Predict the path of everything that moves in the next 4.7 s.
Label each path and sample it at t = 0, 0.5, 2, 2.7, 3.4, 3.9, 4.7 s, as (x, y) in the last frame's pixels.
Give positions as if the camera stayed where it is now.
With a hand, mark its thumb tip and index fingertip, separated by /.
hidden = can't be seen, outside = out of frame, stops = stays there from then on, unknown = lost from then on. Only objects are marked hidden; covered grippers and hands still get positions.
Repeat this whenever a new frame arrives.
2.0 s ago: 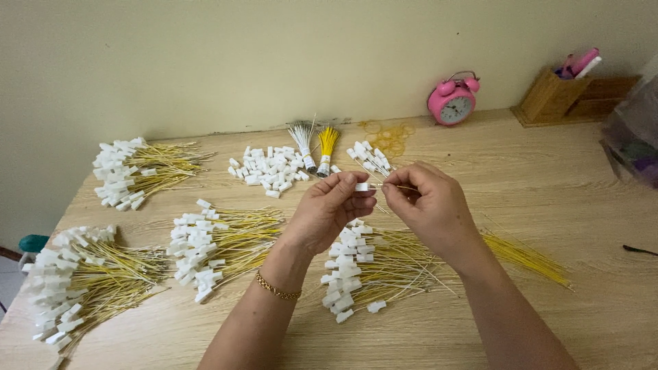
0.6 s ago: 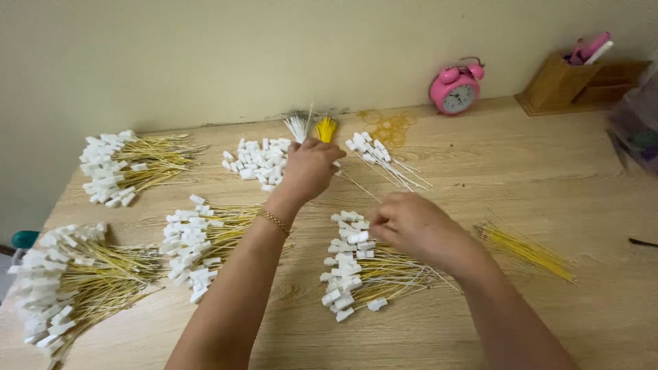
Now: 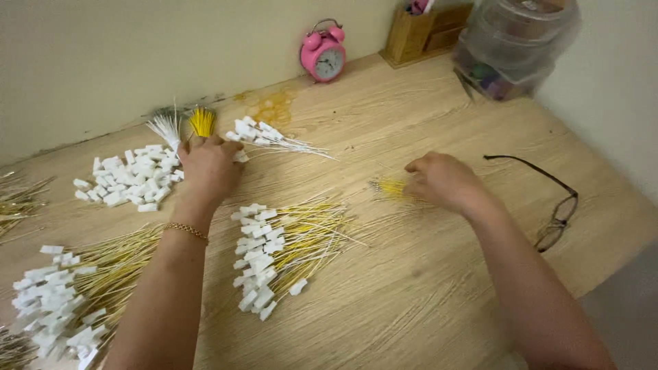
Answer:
bunch of loose yellow wires: (403, 190) (408, 180) (225, 174) (239, 167) (238, 171) (234, 175) (282, 113)
white connector with wire: hidden (239, 144) (245, 164) (246, 165) (246, 166) (253, 168) (249, 206)
left hand: (242, 167)/(239, 147) (247, 152)/(239, 138) (244, 167)/(251, 164) (235, 164)/(247, 162) (231, 164)/(244, 162) (241, 167)/(251, 166) (244, 167)/(237, 160)
right hand: (407, 186)/(413, 172) (412, 184)/(423, 178) (265, 169)/(267, 171) (263, 163)/(276, 165) (260, 168)/(267, 170) (260, 168)/(265, 167) (301, 110)/(304, 109)

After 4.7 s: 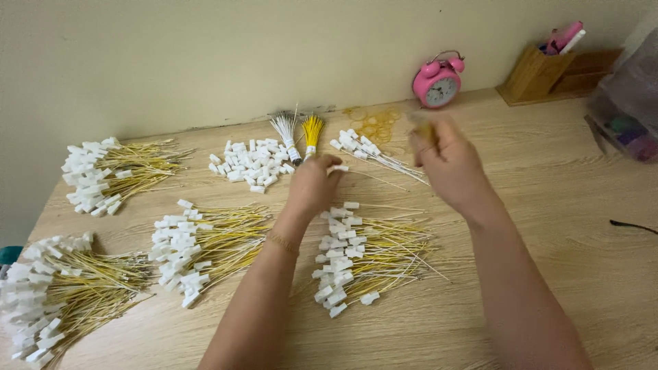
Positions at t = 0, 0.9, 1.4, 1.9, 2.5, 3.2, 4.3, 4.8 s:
bunch of loose yellow wires: (426, 132) (382, 170) (380, 172) (374, 175) (426, 133) (402, 151) (383, 167) (371, 173)
white connector with wire: (340, 168) (345, 178) (350, 179) (355, 180) (347, 207) stops
white connector with wire: hidden hidden hidden hidden hidden (331, 158) (351, 173) (353, 175)
left hand: (343, 172)/(338, 165) (342, 180)/(346, 170) (348, 180)/(352, 171) (347, 179)/(352, 176) (348, 207)/(344, 195) (328, 160)/(328, 157) (344, 176)/(346, 166) (346, 177)/(349, 169)
right hand: (419, 131)/(419, 131) (368, 181)/(372, 175) (368, 178)/(376, 186) (367, 185)/(372, 181) (413, 141)/(407, 145) (389, 158)/(392, 164) (359, 177)/(370, 179) (360, 178)/(373, 183)

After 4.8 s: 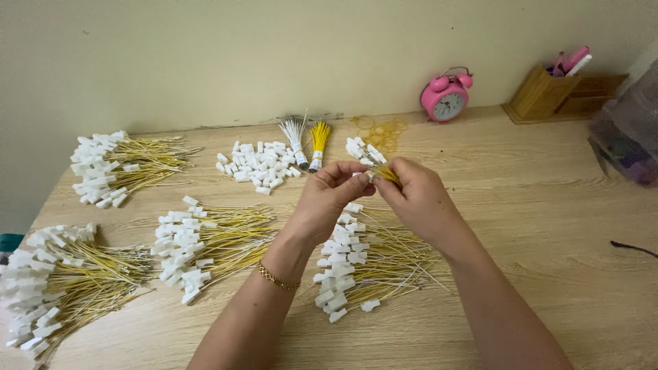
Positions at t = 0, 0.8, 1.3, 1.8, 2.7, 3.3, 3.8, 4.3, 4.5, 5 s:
bunch of loose yellow wires: (388, 174) (436, 147) (422, 157) (401, 167) (395, 173) (388, 176) (428, 151) (443, 144) (442, 149) (438, 153)
white connector with wire: (367, 176) (359, 203) (359, 203) hidden hidden hidden hidden hidden hidden hidden
white connector with wire: hidden (364, 142) (363, 154) (360, 171) (365, 175) (370, 178) (359, 205) hidden hidden hidden
left hand: (363, 176)/(365, 169) (371, 161)/(372, 153) (365, 168)/(362, 163) (354, 171)/(359, 162) (354, 171)/(357, 162) (360, 174)/(360, 169) (364, 190)/(365, 184) (374, 160)/(385, 149) (370, 166)/(381, 159) (379, 159)/(383, 156)
right hand: (377, 178)/(389, 184) (423, 149)/(424, 149) (403, 164)/(403, 162) (387, 174)/(389, 169) (385, 179)/(390, 184) (383, 185)/(389, 181) (409, 157)/(415, 177) (431, 145)/(430, 142) (427, 151)/(430, 149) (419, 155)/(419, 157)

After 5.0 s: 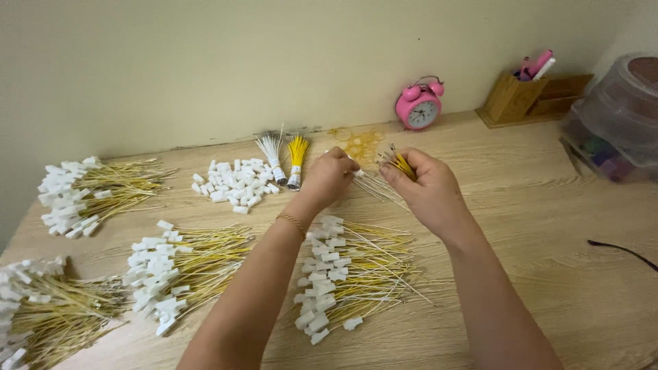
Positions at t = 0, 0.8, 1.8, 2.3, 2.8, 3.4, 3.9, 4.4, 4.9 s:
bunch of loose yellow wires: (404, 166) (364, 185) (365, 184) (369, 184) (367, 181) (354, 188) (445, 131) (404, 154) (363, 185)
white connector with wire: (357, 174) (332, 192) (331, 186) (335, 188) (336, 188) (341, 190) (334, 219) hidden hidden
white connector with wire: hidden hidden hidden hidden hidden hidden hidden (361, 169) (334, 190)
left hand: (352, 173)/(357, 170) (327, 192)/(332, 192) (316, 188)/(322, 178) (319, 189)/(327, 181) (320, 191)/(325, 182) (326, 194)/(331, 185) (342, 188)/(342, 184) (356, 168)/(361, 168) (332, 193)/(337, 188)
right hand: (385, 170)/(386, 171) (346, 194)/(352, 195) (350, 190)/(361, 193) (353, 189)/(359, 190) (353, 188)/(361, 192) (348, 193)/(358, 191) (433, 131)/(431, 134) (393, 159)/(395, 167) (351, 195)/(354, 193)

